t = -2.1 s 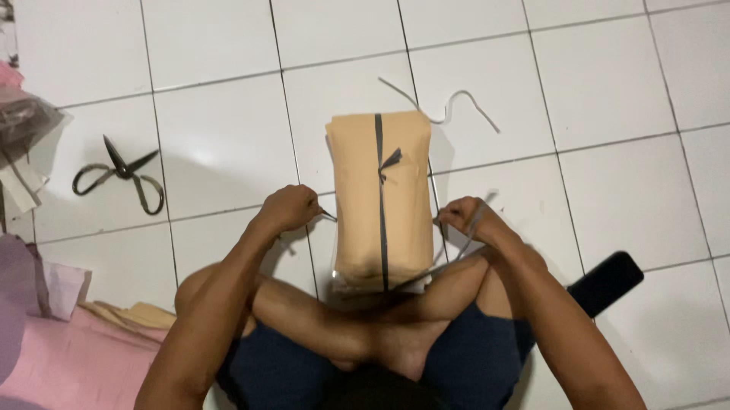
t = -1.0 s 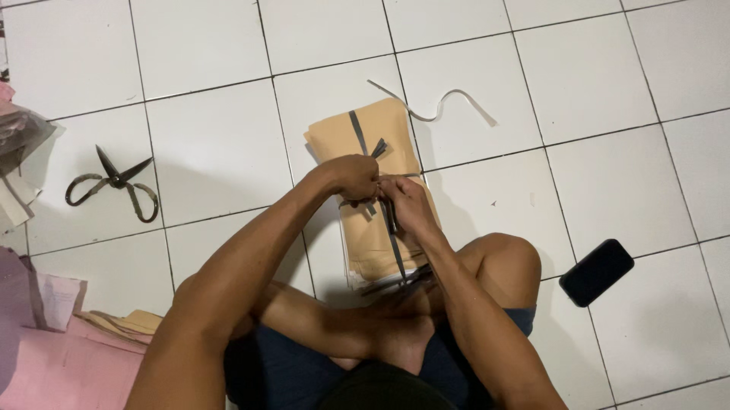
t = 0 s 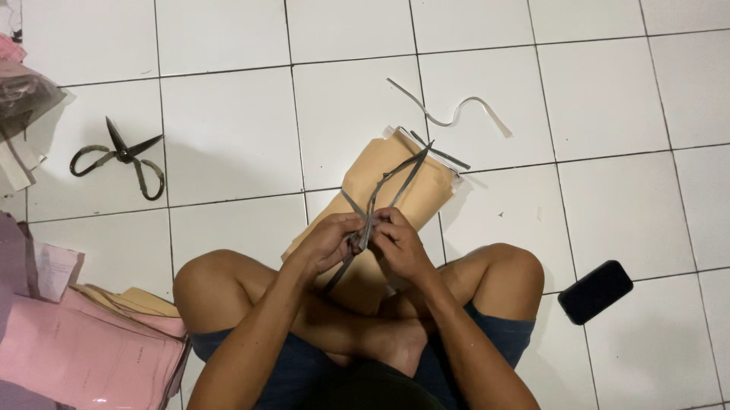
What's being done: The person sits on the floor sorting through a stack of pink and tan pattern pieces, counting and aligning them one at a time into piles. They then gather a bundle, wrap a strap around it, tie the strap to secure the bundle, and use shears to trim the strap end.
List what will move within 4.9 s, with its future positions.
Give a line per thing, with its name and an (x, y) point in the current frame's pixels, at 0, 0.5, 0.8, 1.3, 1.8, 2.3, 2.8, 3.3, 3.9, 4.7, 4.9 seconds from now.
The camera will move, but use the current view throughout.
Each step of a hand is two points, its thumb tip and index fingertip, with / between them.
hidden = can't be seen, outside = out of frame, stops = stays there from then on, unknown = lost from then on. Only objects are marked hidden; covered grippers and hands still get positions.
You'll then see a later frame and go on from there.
bundle of tan pattern pieces: (374, 216) (371, 219) (370, 218) (380, 218) (384, 221) (382, 223) (384, 220) (384, 223) (395, 211) (389, 212) (387, 212)
gray tying strap: (365, 225) (371, 223) (364, 207) (382, 228) (389, 229) (377, 231) (384, 217) (388, 226) (387, 223) (390, 214) (389, 214)
left hand: (362, 218)/(372, 225) (367, 226)/(373, 232) (371, 230)/(369, 225) (376, 216)/(373, 220) (381, 230)/(381, 229) (377, 227)/(375, 235) (384, 227)/(391, 223) (372, 221)/(370, 228) (364, 217)/(367, 225) (358, 211)/(360, 213) (364, 221)/(367, 218)
right hand: (377, 235)/(372, 235) (390, 174)/(384, 171) (368, 205)/(371, 217) (556, 79)/(539, 88) (614, 59)/(593, 69) (388, 247)/(382, 229) (395, 234)/(389, 214) (409, 231)/(408, 234) (422, 228)/(415, 234) (421, 222)/(420, 231) (416, 217)/(411, 227)

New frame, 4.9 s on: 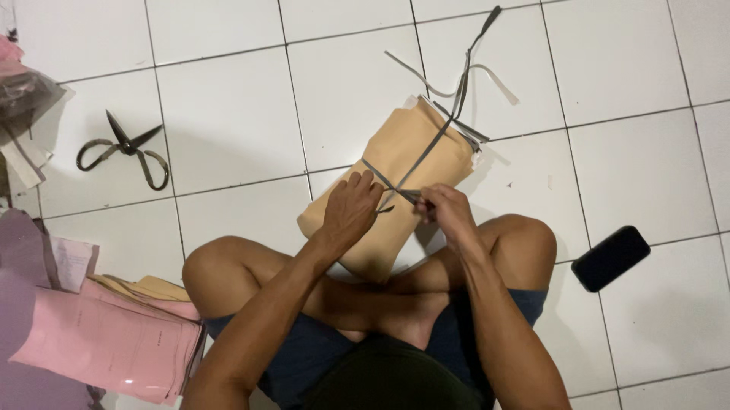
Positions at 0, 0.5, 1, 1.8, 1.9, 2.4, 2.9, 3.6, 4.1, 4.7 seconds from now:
bundle of tan pattern pieces: (392, 188) (397, 187) (394, 187) (394, 188) (393, 188) (393, 188) (395, 188) (387, 189) (392, 206) (366, 154)
gray tying strap: (395, 190) (386, 188) (387, 189) (389, 188) (390, 188) (391, 189) (386, 181) (385, 186) (389, 199) (375, 154)
left hand: (369, 198)/(372, 195) (386, 193)/(383, 201) (385, 186)/(385, 191) (388, 191)/(389, 184) (388, 192)/(389, 187) (362, 191)/(351, 181) (328, 197)/(317, 185) (363, 219)/(354, 192) (303, 180)/(301, 175) (258, 182)/(259, 176)
right hand: (422, 191)/(418, 202) (387, 208)/(388, 210) (390, 196)/(394, 189) (393, 194)/(396, 187) (395, 193)/(397, 187) (403, 199)/(400, 183) (394, 195)/(400, 190) (401, 206)/(403, 195) (392, 221)/(412, 219) (387, 158)/(395, 149)

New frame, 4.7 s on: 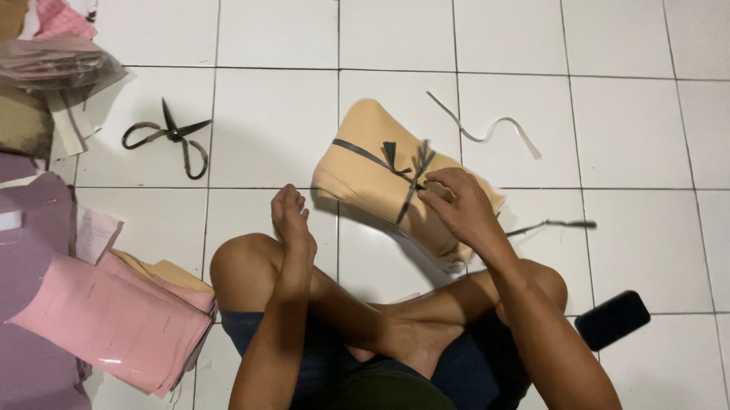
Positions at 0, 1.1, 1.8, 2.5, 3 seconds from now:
bundle of tan pattern pieces: (405, 182) (395, 183) (395, 174) (372, 162) (271, 124)
gray tying strap: (414, 183) (403, 172) (397, 172) (381, 159) (276, 113)
dark metal shears: (173, 136) (173, 136) (173, 136) (153, 181) (144, 193)
left hand: (292, 190)/(292, 185) (414, 183)/(393, 168) (327, 132)/(322, 124) (174, 183)/(157, 188) (321, 176)/(317, 127)
right hand: (425, 189)/(432, 182) (520, 269)/(533, 260) (425, 227)/(460, 199) (414, 195)/(433, 161) (339, 116)/(344, 87)

